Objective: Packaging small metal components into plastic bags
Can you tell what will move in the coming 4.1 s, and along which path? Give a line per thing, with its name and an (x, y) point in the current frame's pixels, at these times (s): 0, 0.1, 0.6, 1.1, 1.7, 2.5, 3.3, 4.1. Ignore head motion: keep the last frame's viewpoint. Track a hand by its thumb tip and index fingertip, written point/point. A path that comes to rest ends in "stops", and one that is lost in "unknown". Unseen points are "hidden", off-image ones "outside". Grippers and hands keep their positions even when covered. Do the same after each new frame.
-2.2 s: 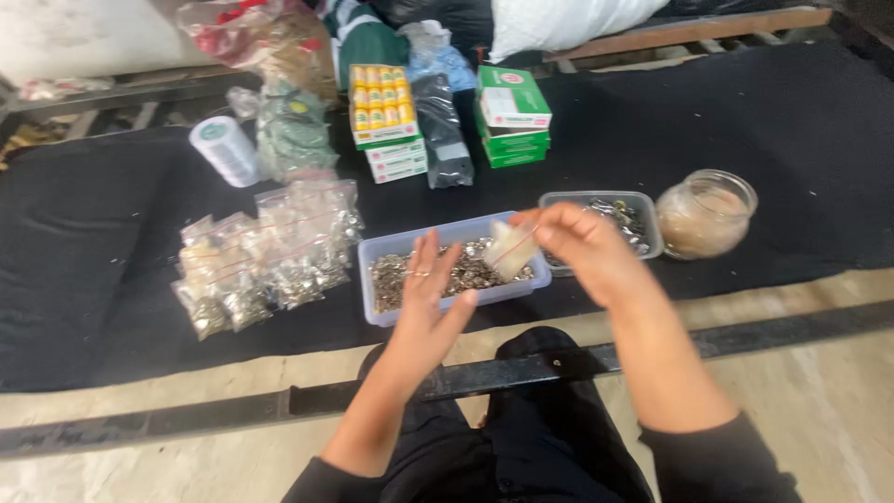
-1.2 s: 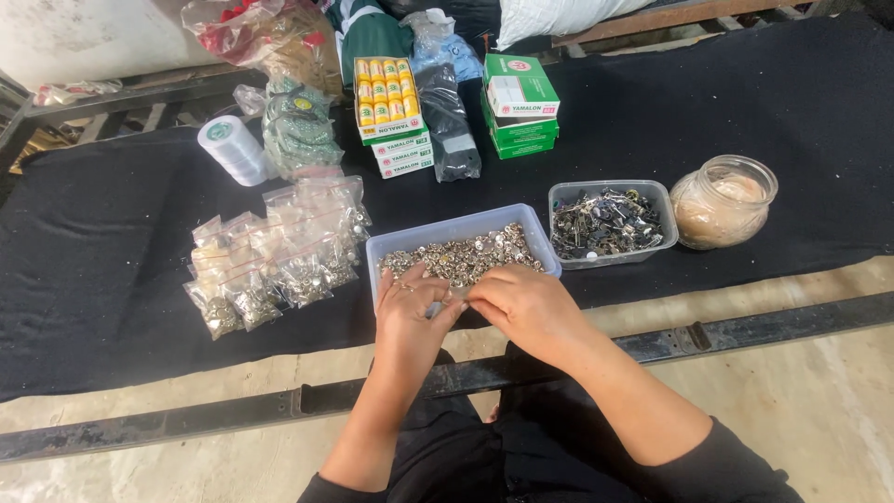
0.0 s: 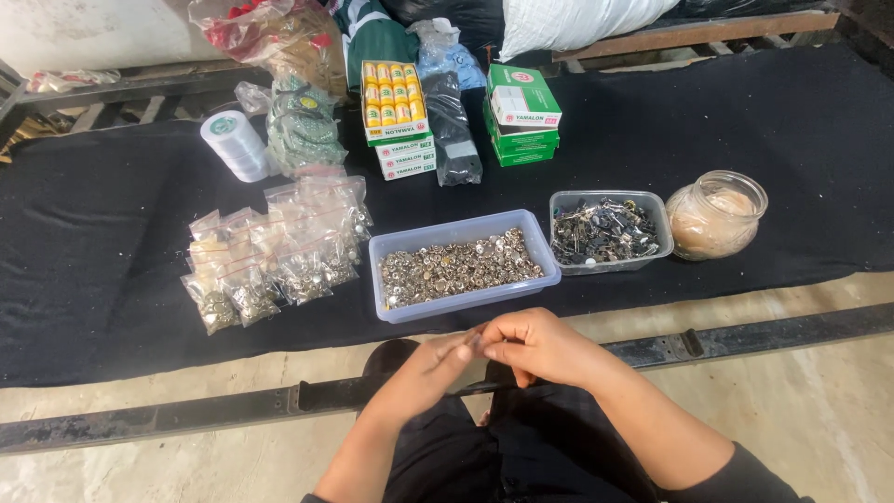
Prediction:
small clear zip bag: (476, 347) (475, 358) (480, 391) (488, 412) (467, 376) (394, 252) (421, 255) (421, 252)
pinch of silver metal snaps: hidden hidden hidden hidden hidden hidden (480, 255) (431, 226)
left hand: (472, 349)/(499, 348) (468, 355)/(498, 354) (484, 389)/(500, 383) (491, 401)/(499, 388) (483, 401)/(503, 363) (403, 241)/(393, 219) (443, 264)/(427, 232) (442, 264)/(431, 238)
right hand: (485, 350)/(495, 364) (488, 365)/(487, 372) (494, 394)/(480, 391) (497, 392)/(496, 402) (472, 407)/(506, 402) (487, 275)/(494, 262) (474, 261)/(466, 253) (437, 239)/(420, 237)

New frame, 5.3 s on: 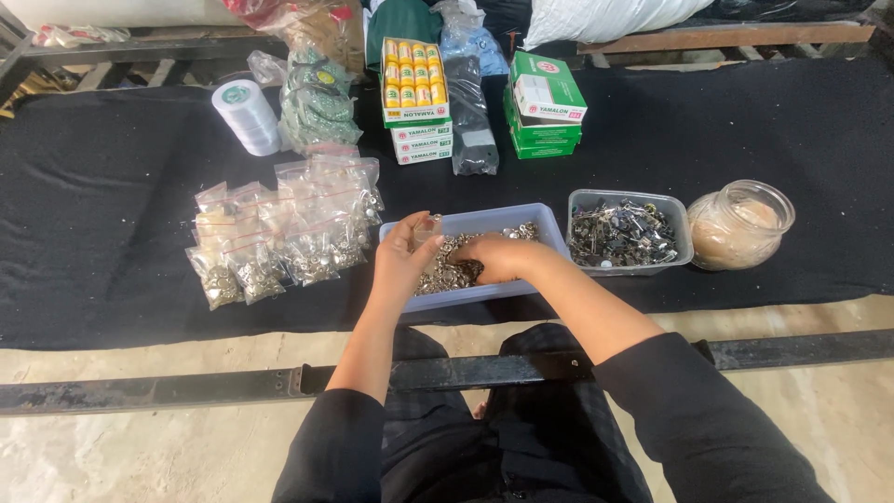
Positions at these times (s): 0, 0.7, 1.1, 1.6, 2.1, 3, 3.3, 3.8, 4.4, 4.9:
small clear zip bag: (425, 239) (442, 247) (444, 246) (442, 245) (443, 244) (424, 238) (428, 240) (437, 246) stops
pinch of silver metal snaps: hidden (490, 229) (458, 219) (455, 220) (451, 224) hidden hidden hidden hidden hidden
pinch of silver metal snaps: hidden hidden hidden hidden hidden hidden hidden (488, 267) (486, 236) (447, 220)
left hand: (443, 238)/(424, 214) (463, 257)/(449, 227) (464, 259)/(446, 232) (462, 261)/(446, 235) (465, 257)/(447, 232) (429, 228)/(420, 210) (440, 237)/(433, 216) (453, 248)/(441, 222) (455, 253)/(442, 223) (458, 255)/(445, 227)
right hand: (480, 283)/(456, 264) (485, 232)/(477, 223) (453, 226)/(446, 215) (454, 228)/(446, 219) (456, 230)/(442, 223) (493, 278)/(475, 255) (496, 266)/(485, 261) (502, 277)/(481, 265) (487, 247)/(476, 233) (451, 228)/(438, 215)

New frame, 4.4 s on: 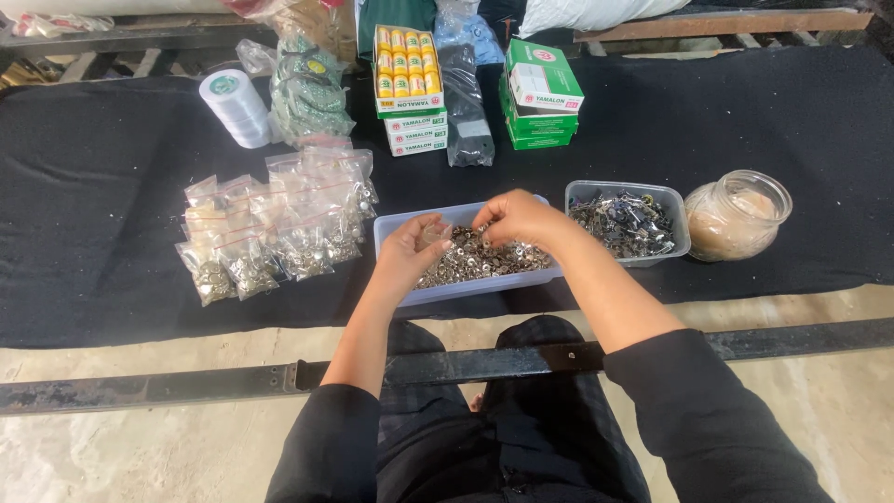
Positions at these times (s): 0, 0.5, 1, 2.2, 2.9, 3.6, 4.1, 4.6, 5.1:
small clear zip bag: (433, 238) (434, 236) (432, 233) (439, 237) (444, 231) (456, 230) (450, 241) (379, 221) (252, 271)
pinch of silver metal snaps: (482, 229) (443, 212) (440, 215) hidden hidden hidden hidden hidden hidden
left hand: (451, 246)/(438, 216) (454, 249)/(441, 220) (451, 248)/(441, 222) (454, 250)/(443, 218) (450, 254)/(453, 232) (454, 264)/(454, 251) (470, 263)/(462, 253) (378, 218)/(384, 202) (273, 279)/(272, 269)
right hand: (484, 240)/(472, 226) (447, 221)/(433, 207) (449, 221)/(435, 209) (458, 237)/(454, 241) (449, 220)/(464, 224) (472, 223)/(465, 223) (462, 231)/(445, 219) (483, 249)/(483, 207) (552, 278)/(554, 250)

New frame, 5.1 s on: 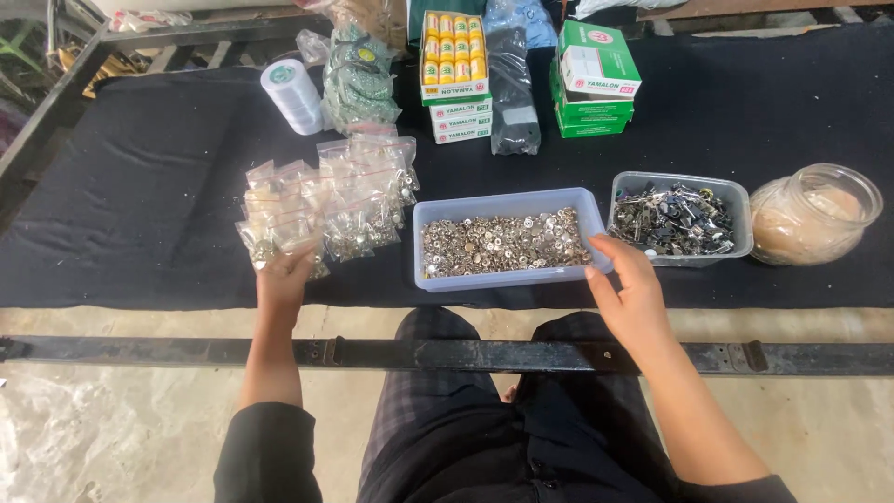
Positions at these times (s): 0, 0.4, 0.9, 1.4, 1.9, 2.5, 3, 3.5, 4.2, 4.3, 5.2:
small clear zip bag: (298, 249) (301, 238) (319, 242) stops
small clear zip bag: hidden hidden hidden hidden hidden hidden hidden hidden (785, 139) (685, 170) (513, 270)
left hand: (316, 257)/(316, 247) (322, 241)/(318, 233) (306, 261)/(305, 248) (327, 279)/(312, 257) (332, 285)/(327, 263) (329, 283)/(325, 262) (328, 286)/(325, 264) (329, 286)/(324, 265) (413, 267)/(422, 271) (509, 299)/(497, 251) (524, 286)/(520, 281)
right hand: (589, 271)/(592, 241) (592, 280)/(591, 253) (587, 287)/(584, 261) (723, 212)/(720, 201) (851, 196)/(847, 197) (839, 201)/(839, 211) (801, 206)/(831, 223) (821, 232)/(819, 232) (836, 145)/(840, 137) (757, 171)/(746, 168) (538, 287)/(529, 268)

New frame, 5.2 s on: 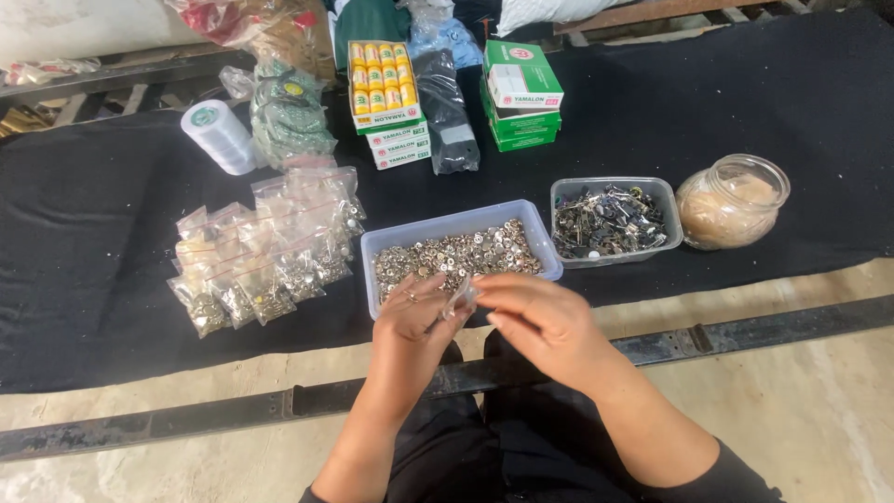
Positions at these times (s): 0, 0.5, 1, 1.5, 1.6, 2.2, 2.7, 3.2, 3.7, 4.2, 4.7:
small clear zip bag: (458, 300) (474, 348) (483, 407) (491, 403) (487, 404) (474, 412) (444, 388) (362, 245) (394, 242) (419, 255) (425, 255)
pinch of silver metal snaps: hidden hidden hidden hidden hidden hidden hidden hidden (462, 263) (478, 238) (460, 237)
left hand: (473, 314)/(469, 310) (478, 362)/(487, 340) (496, 396)/(495, 400) (498, 411)/(493, 417) (487, 412)/(492, 416) (490, 440)/(494, 418) (461, 407)/(478, 381) (383, 253)/(361, 216) (418, 252)/(391, 214) (438, 266)/(421, 234) (441, 268)/(427, 241)
right hand: (484, 316)/(472, 299) (483, 361)/(474, 359) (508, 406)/(491, 406) (497, 420)/(531, 417) (498, 421)/(493, 426) (477, 459)/(503, 437) (461, 425)/(446, 400) (454, 271)/(430, 262) (470, 274)/(454, 266) (474, 244)/(466, 234) (457, 239)/(448, 227)

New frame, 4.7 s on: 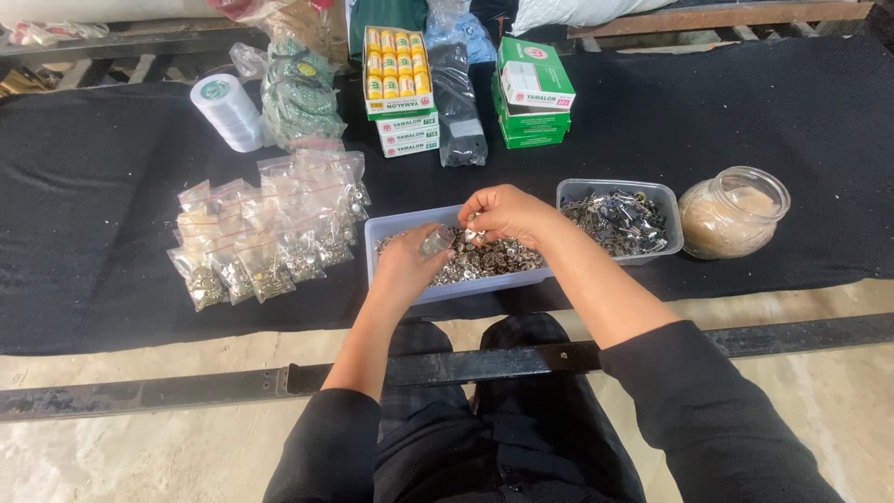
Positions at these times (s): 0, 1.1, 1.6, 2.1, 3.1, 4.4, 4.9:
small clear zip bag: (436, 243) (434, 241) (427, 241) (428, 240) (430, 242) (428, 241) (409, 234)
pinch of silver metal snaps: (472, 228) (438, 229) hidden hidden hidden hidden hidden
pinch of silver metal snaps: hidden hidden hidden (473, 240) (467, 224) (434, 226) hidden
left hand: (452, 257)/(439, 229) (447, 261)/(434, 235) (445, 252)/(428, 225) (446, 250)/(427, 224) (449, 253)/(433, 227) (447, 250)/(428, 230) (422, 235)/(415, 217)
right hand: (468, 230)/(460, 217) (449, 226)/(428, 222) (489, 272)/(468, 240) (476, 252)/(464, 247) (465, 224)/(455, 212) (442, 225)/(427, 218) (471, 278)/(451, 248)

